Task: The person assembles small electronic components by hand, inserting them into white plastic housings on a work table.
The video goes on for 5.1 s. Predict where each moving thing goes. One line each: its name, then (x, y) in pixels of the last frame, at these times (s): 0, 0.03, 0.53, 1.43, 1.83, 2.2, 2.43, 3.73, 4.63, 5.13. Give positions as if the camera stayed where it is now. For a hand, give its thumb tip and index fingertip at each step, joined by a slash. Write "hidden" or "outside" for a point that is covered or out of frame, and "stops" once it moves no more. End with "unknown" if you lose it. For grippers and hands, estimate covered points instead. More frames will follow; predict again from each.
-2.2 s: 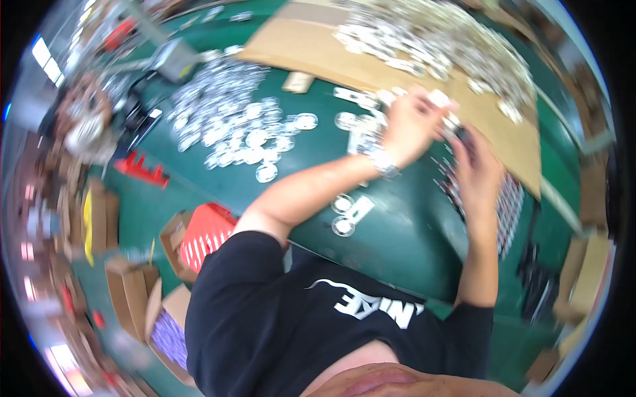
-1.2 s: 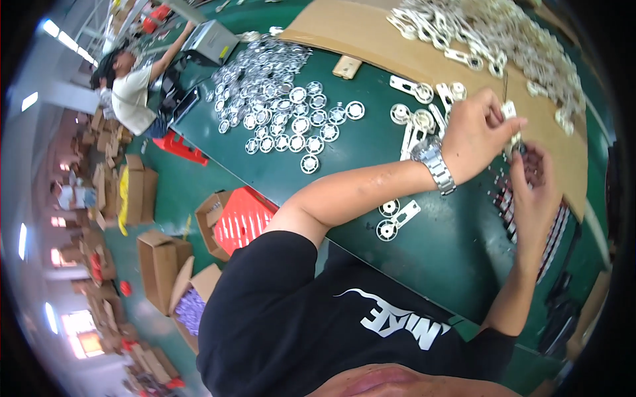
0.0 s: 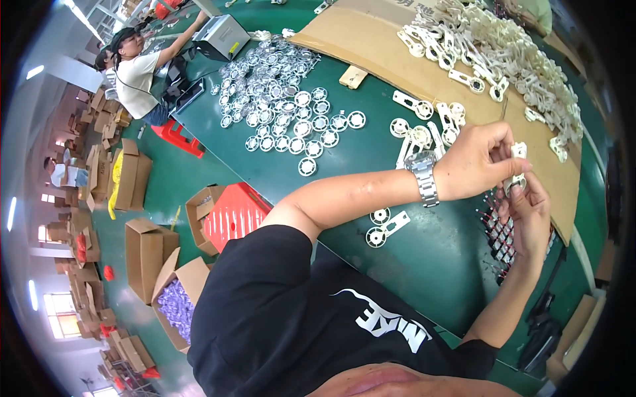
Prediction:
white plastic housing: (517, 167) (518, 169) (518, 161) (508, 152) (511, 139) hidden hidden hidden hidden hidden
small black motor with wires: (517, 187) (517, 188) (519, 185) (510, 173) (520, 149) hidden hidden hidden hidden hidden
white plastic housing: (380, 214) (380, 214) (380, 214) (380, 214) (380, 214) (380, 214) (380, 214) (380, 214) (380, 214) (375, 191)
left hand: (522, 167)/(506, 157) (523, 169)/(506, 159) (524, 162)/(511, 155) (512, 142)/(504, 138) (496, 128)/(488, 118) (462, 74)/(459, 68) (306, 14)/(311, 8) (270, 29)/(264, 26) (284, 43)/(279, 28) (382, 258)/(418, 229)
right hand: (514, 182)/(511, 162) (514, 182)/(512, 163) (517, 179)/(515, 164) (515, 164)/(504, 153) (523, 140)/(517, 148) (529, 93)/(530, 84) (537, 154)/(536, 138) (538, 231)/(534, 225) (534, 242)/(530, 232) (514, 253)/(513, 242)

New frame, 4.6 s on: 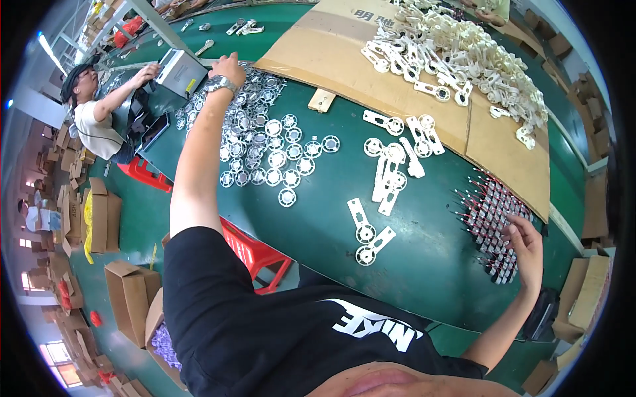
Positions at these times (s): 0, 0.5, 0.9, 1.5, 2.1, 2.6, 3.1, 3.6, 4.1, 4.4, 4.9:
white plastic housing: (374, 246) (376, 243) (387, 202) (398, 191) (414, 193) stops
white plastic housing: (362, 222) (354, 210) (364, 199) (380, 181) (377, 195) stops
white plastic housing: hidden hidden hidden (384, 135) (372, 133) (468, 169) (479, 155) (480, 144) (484, 130) (480, 130) (485, 138)
small black motor with wires: hidden hidden hidden (494, 269) (494, 269) (493, 267) (500, 268) (517, 264) (524, 188) (511, 175) (514, 175)
left hand: (242, 68)/(235, 53) (372, 272)/(402, 239) (394, 221)/(389, 162) (393, 174)/(387, 141) (375, 139)/(361, 134) (469, 157)/(473, 151) (478, 142)/(485, 132) (478, 137)/(481, 129) (483, 116)/(480, 112) (479, 112)/(478, 109) (482, 121)/(479, 113)
right hand: (513, 226)/(508, 218) (496, 240)/(493, 230) (493, 234)/(489, 224) (406, 202)/(412, 185) (496, 216)/(501, 211) (490, 276)/(495, 263) (493, 275)/(498, 264) (520, 259)/(523, 243) (524, 195)/(528, 171) (512, 181)/(505, 160) (510, 183)/(514, 166)

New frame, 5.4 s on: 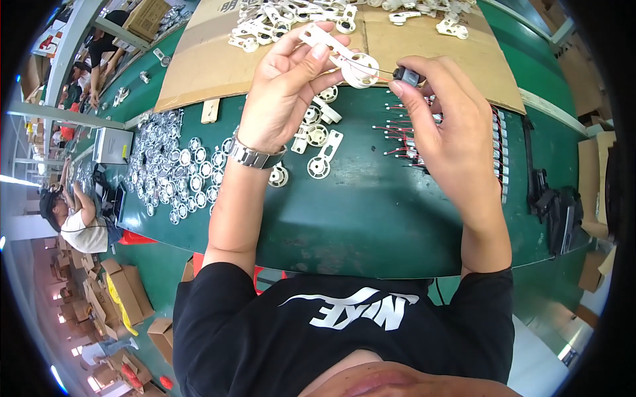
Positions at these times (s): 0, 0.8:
left hand: (323, 45)/(328, 25) (332, 48)/(323, 53)

